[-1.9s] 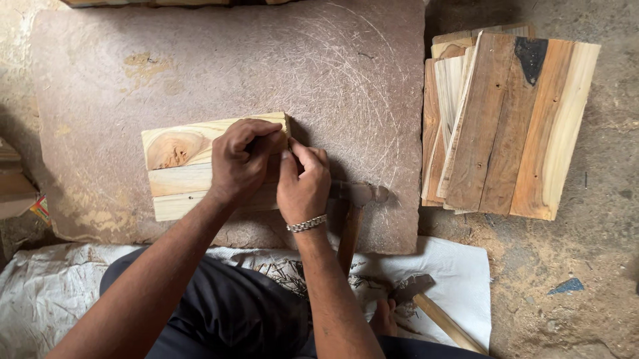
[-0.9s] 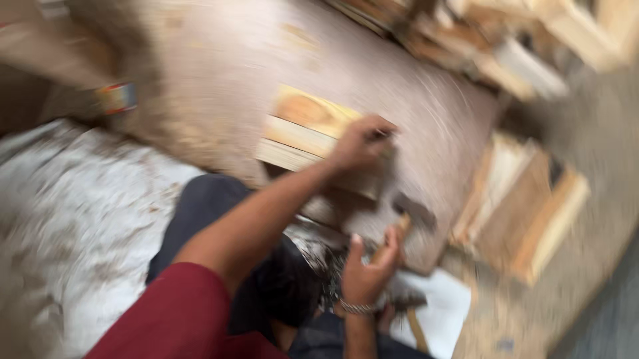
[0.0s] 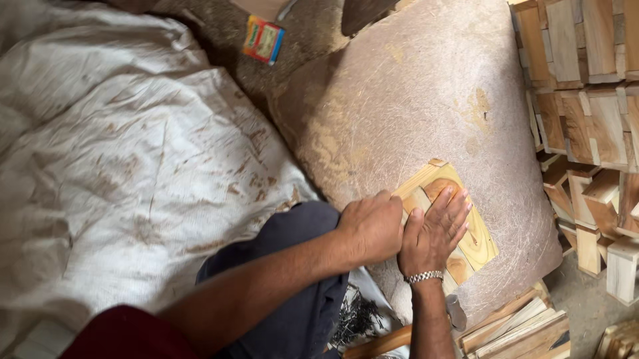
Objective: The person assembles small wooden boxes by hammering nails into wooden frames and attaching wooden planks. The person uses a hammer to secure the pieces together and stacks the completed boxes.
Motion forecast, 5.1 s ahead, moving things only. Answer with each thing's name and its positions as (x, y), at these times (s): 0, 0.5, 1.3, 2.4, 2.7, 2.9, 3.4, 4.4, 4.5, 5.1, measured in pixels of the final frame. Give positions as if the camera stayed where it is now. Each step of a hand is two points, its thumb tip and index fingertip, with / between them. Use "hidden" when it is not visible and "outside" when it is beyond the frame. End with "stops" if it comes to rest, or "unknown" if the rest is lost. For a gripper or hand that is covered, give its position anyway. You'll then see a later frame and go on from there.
small wooden box with pale plank top: (444, 224) (462, 231) (447, 241) (433, 229) (435, 228) (442, 233) (442, 232) (440, 228) stops
ball-peen hammer with orange-brown handle: (404, 336) (404, 336) (404, 336) (391, 306) (414, 325) (453, 330) (492, 323) outside outside outside
left hand: (406, 221)/(391, 214) (426, 211)/(446, 189) (454, 244)/(472, 245) (447, 227)/(452, 230) (449, 235)/(459, 237) (460, 239)/(474, 240) (453, 240)/(497, 219) (456, 230)/(486, 212) (458, 228)/(483, 211) (462, 229)/(478, 215)
right hand: (415, 212)/(451, 188) (406, 212)/(444, 193) (395, 316)/(408, 312) (371, 309)/(371, 304) (392, 333)/(401, 314) (419, 339)/(457, 339) (448, 330)/(486, 324) outside outside outside

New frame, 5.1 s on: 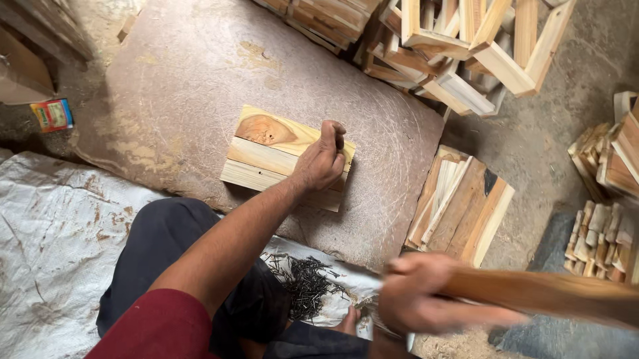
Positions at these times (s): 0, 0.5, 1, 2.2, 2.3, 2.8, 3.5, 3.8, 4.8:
ball-peen hammer with orange-brown handle: (549, 296) (377, 246) (358, 240) (366, 244) (366, 244) (366, 244) (356, 248) (363, 250) (362, 220)
left hand: (339, 150)/(339, 131) (334, 146)/(334, 123) (294, 282)/(297, 265) (293, 269)/(297, 264) (287, 258)/(293, 251) (321, 176)/(325, 171) (329, 173)/(333, 168) (333, 177)/(340, 172) (335, 179)/(342, 133)
right hand: (448, 273)/(506, 295) (349, 268)/(383, 250) (337, 246)/(361, 234) (336, 190)/(341, 185) (330, 175)/(336, 173) (322, 177)/(325, 181) (332, 259)/(355, 263) (345, 263)/(342, 255) (343, 259)/(364, 236)

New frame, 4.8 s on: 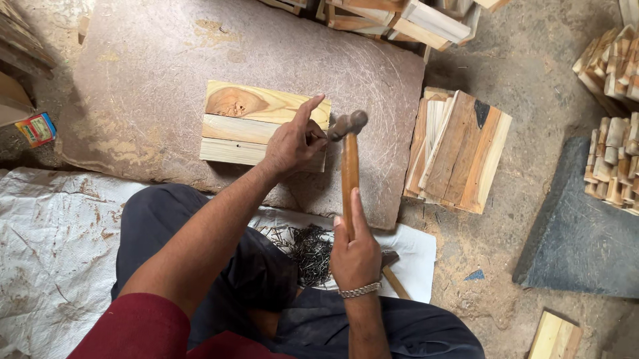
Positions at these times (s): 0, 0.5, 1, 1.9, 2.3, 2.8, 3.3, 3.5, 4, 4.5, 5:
ball-peen hammer with orange-brown handle: (350, 175) (347, 172) (343, 180) (351, 200) (348, 196) (347, 199) (349, 198) (350, 200) (349, 204) (363, 200) (361, 197)
small dark nail: hidden hidden hidden hidden hidden (294, 205) (302, 149) (305, 149) (309, 153) (315, 155) (319, 155)
left hand: (322, 143)/(318, 93) (314, 129)/(312, 95) (317, 129)/(313, 102) (300, 259)/(300, 244) (294, 253)/(290, 243) (292, 209)/(293, 203) (302, 150)/(304, 147) (304, 149)/(309, 147) (307, 155)/(314, 148) (316, 160)/(320, 130) (319, 161)/(318, 117)
right hand: (340, 219)/(360, 193) (342, 217)/(358, 193) (331, 218)/(350, 188) (330, 219)/(351, 203) (320, 216)/(344, 200) (320, 217)/(343, 201) (321, 220)/(344, 203) (321, 222)/(344, 207) (333, 224)/(349, 206) (339, 240)/(366, 213) (340, 237)/(366, 211)

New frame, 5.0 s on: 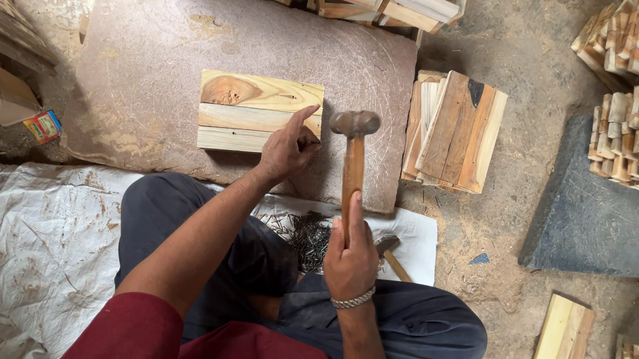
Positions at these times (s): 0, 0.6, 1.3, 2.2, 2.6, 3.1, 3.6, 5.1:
small wooden box with pale plank top: (260, 113) (260, 112) (264, 112) (275, 109) (277, 113) (293, 107) (292, 107) (256, 144)
ball-peen hammer with orange-brown handle: (353, 175) (340, 179) (352, 163) (350, 206) (307, 206) (361, 190) (318, 228) (347, 151)
left hand: (316, 149)/(313, 105) (306, 135)/(308, 100) (308, 131)/(306, 112) (233, 76)/(219, 50) (234, 85)/(224, 74) (250, 149)/(250, 143) (253, 52)/(258, 43) (285, 120)/(274, 113)
right hand: (337, 219)/(361, 190) (330, 217)/(349, 190) (347, 212)/(365, 185) (343, 222)/(367, 200) (308, 225)/(329, 201) (345, 198)/(373, 181) (311, 243)/(331, 219) (289, 188)/(307, 168)

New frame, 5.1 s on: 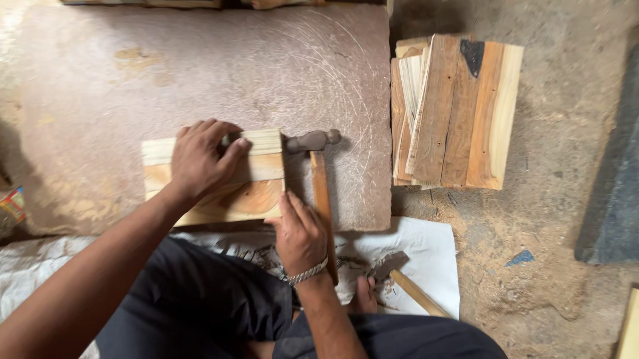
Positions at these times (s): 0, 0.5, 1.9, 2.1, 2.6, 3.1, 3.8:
small wooden box with pale plank top: (215, 179) (213, 182) (235, 163) (234, 164) (230, 168) stops
left hand: (246, 141)/(237, 134) (245, 146)/(236, 140) (311, 257)/(310, 255) (295, 241)/(295, 243) (258, 126)/(255, 119) (262, 127)/(261, 120) (260, 125)/(261, 118)
right hand: (270, 214)/(283, 191) (270, 220)/(282, 199) (273, 176)/(285, 145) (272, 177)/(286, 146) (272, 178)/(281, 148) (282, 124)/(282, 122) (333, 228)/(360, 216)

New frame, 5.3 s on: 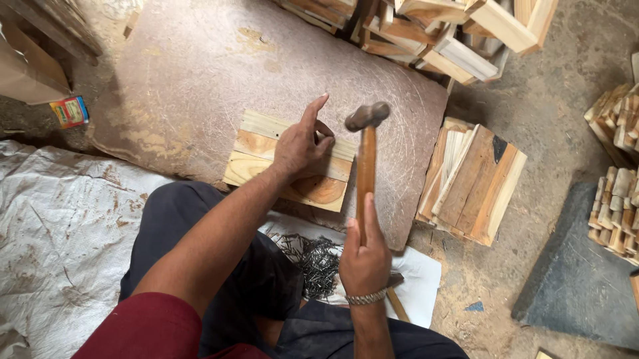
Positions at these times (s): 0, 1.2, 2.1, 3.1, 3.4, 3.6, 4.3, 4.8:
ball-peen hammer with orange-brown handle: (366, 172) (356, 182) (370, 222) (374, 201) (374, 201) (374, 201) (372, 228) (371, 227)
left hand: (330, 142)/(322, 96) (320, 131)/(316, 108) (330, 162)/(325, 140) (326, 267)/(328, 260) (303, 241)/(315, 239) (264, 179)/(270, 178) (271, 118)/(274, 114) (272, 116)/(275, 112)
right hand: (355, 225)/(373, 201) (347, 219)/(362, 200) (353, 237)/(350, 237) (354, 204)/(361, 197) (288, 127)/(290, 116) (281, 130)/(283, 121) (353, 245)/(384, 236) (365, 240)/(361, 231)

